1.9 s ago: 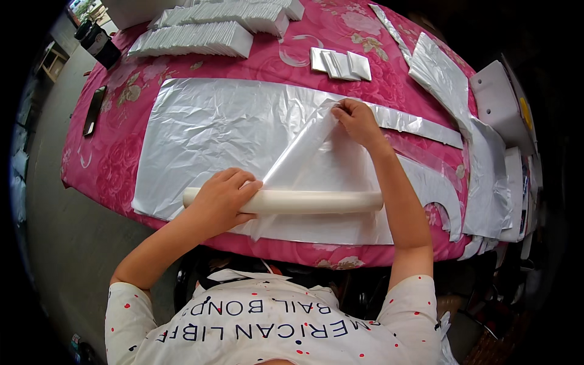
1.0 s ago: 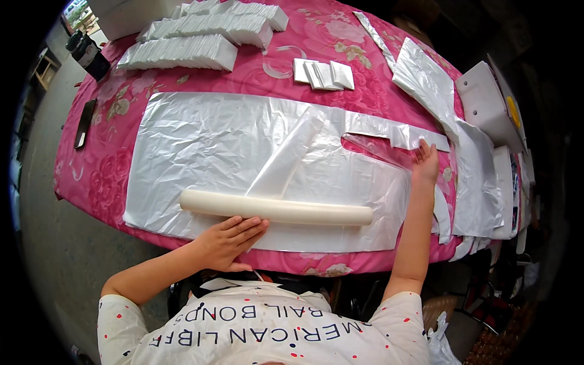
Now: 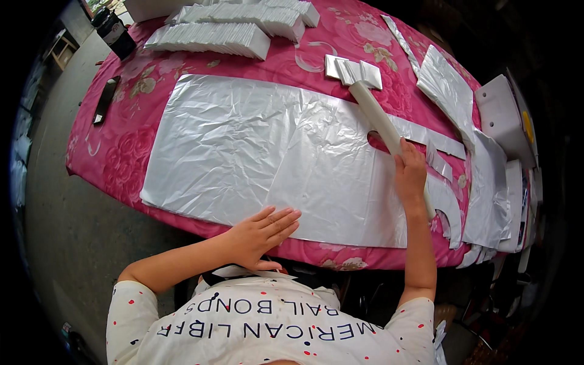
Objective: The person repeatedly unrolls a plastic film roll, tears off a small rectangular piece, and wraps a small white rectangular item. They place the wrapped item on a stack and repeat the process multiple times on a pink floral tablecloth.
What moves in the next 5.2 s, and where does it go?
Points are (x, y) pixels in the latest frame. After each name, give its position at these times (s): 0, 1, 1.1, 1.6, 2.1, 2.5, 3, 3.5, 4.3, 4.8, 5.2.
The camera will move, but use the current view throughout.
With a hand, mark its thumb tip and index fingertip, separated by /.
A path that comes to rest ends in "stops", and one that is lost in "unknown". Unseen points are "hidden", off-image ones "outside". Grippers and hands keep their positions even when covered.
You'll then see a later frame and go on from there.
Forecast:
cream plastic tube roller: (394, 144) (317, 121) stops
folded white plastic bag: (294, 173) (292, 190) (291, 190) (293, 199) (301, 159) (301, 158) (295, 190) (298, 168) (304, 170) (299, 162) (231, 242)
left hand: (282, 267)/(294, 222) (269, 255)/(287, 240) (266, 251)/(284, 240) (280, 214)/(289, 183) (296, 207)/(296, 167) (289, 196)/(297, 161) (278, 217)/(296, 196) (287, 173)/(274, 142) (314, 191)/(300, 140) (299, 193)/(283, 142) (221, 251)/(230, 252)
right hand: (397, 159)/(401, 138) (317, 199)/(297, 182) (312, 218)/(291, 202) (308, 202)/(300, 191) (305, 170)/(309, 178) (308, 181)/(303, 159) (312, 203)/(299, 194) (309, 168)/(312, 180) (307, 161)/(313, 178) (312, 180)/(320, 167) (216, 230)/(218, 195)

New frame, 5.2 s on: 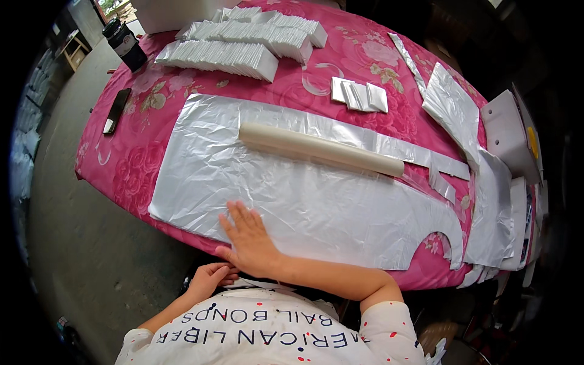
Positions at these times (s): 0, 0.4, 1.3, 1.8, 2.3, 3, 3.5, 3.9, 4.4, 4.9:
cream plastic tube roller: (322, 150) (322, 150) (330, 170) (353, 212) (357, 215) (351, 212) (349, 217) stops
folded white plastic bag: (235, 258) (248, 252) (386, 99) stops
thin white plastic bag: (281, 184) (281, 184) (281, 184) (281, 184) (313, 185) (292, 183) (304, 185) (304, 185) (302, 183) (308, 185)
left hand: (225, 266)/(234, 267) (238, 265)/(238, 252) (287, 250)/(298, 230) (348, 248)/(359, 206) (351, 249)/(368, 211) (201, 173)/(204, 160) (335, 226)/(346, 199) (336, 224)/(340, 195) stops
right hand: (221, 247)/(224, 213) (262, 250)/(258, 244) (356, 220)/(365, 197) (407, 229)/(414, 213) (440, 234)/(445, 234) (330, 284)/(350, 278) (328, 287)/(342, 288) (358, 182)/(351, 208) (412, 142)/(406, 134) (467, 128)/(456, 109)

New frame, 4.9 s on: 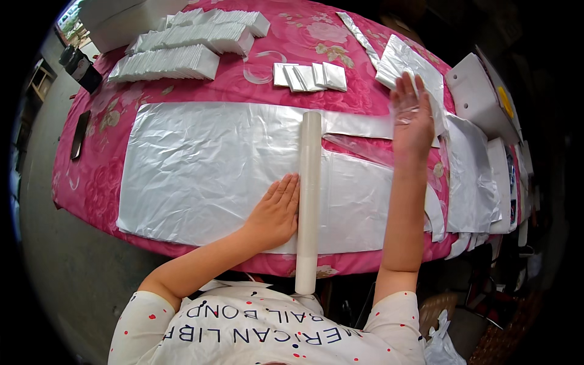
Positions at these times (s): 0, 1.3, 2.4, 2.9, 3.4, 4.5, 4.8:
cream plastic tube roller: (309, 203) (301, 200) (148, 180) (181, 169) (227, 206) (222, 233) (217, 251)
thin white plastic bag: (260, 175) (246, 183) (153, 157) (186, 130) (240, 183) (240, 208) (269, 189)
left hand: (295, 214)/(297, 184) (259, 109)/(279, 122) (153, 252)/(130, 232) (168, 255)/(191, 233) (201, 255)/(213, 254) (197, 287)/(212, 277) (183, 299)/(199, 291)
right hand: (427, 93)/(413, 75) (297, 211)/(293, 179) (127, 166)/(129, 140) (144, 151)/(159, 131) (244, 135)/(253, 130) (272, 165)/(273, 151) (319, 133)/(323, 122)

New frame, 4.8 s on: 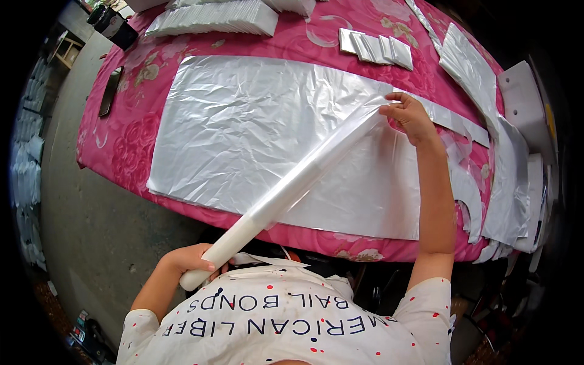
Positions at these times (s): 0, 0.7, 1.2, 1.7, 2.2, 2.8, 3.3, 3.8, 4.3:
cream plastic tube roller: (255, 220) (316, 181) (316, 182) (353, 117) (361, 97) stops
thin white plastic bag: (319, 160) (332, 145) (327, 146) (324, 158) (322, 159) (324, 181) (334, 141) (337, 145) (328, 169)
left hand: (214, 272)/(230, 262) (288, 207)/(300, 177) (302, 255)/(320, 220) (307, 254)/(326, 224) (285, 234)/(299, 226) (306, 229)/(321, 183) (315, 180)/(314, 139) (320, 187)/(332, 153) (314, 197)/(329, 170)
right hand: (381, 108)/(383, 97) (366, 92)/(374, 85) (357, 108)/(365, 87) (358, 127)/(353, 103) (339, 187)/(319, 165) (339, 198)/(327, 184) (341, 157)/(341, 170) (346, 165)/(347, 140) (343, 180)/(335, 172)

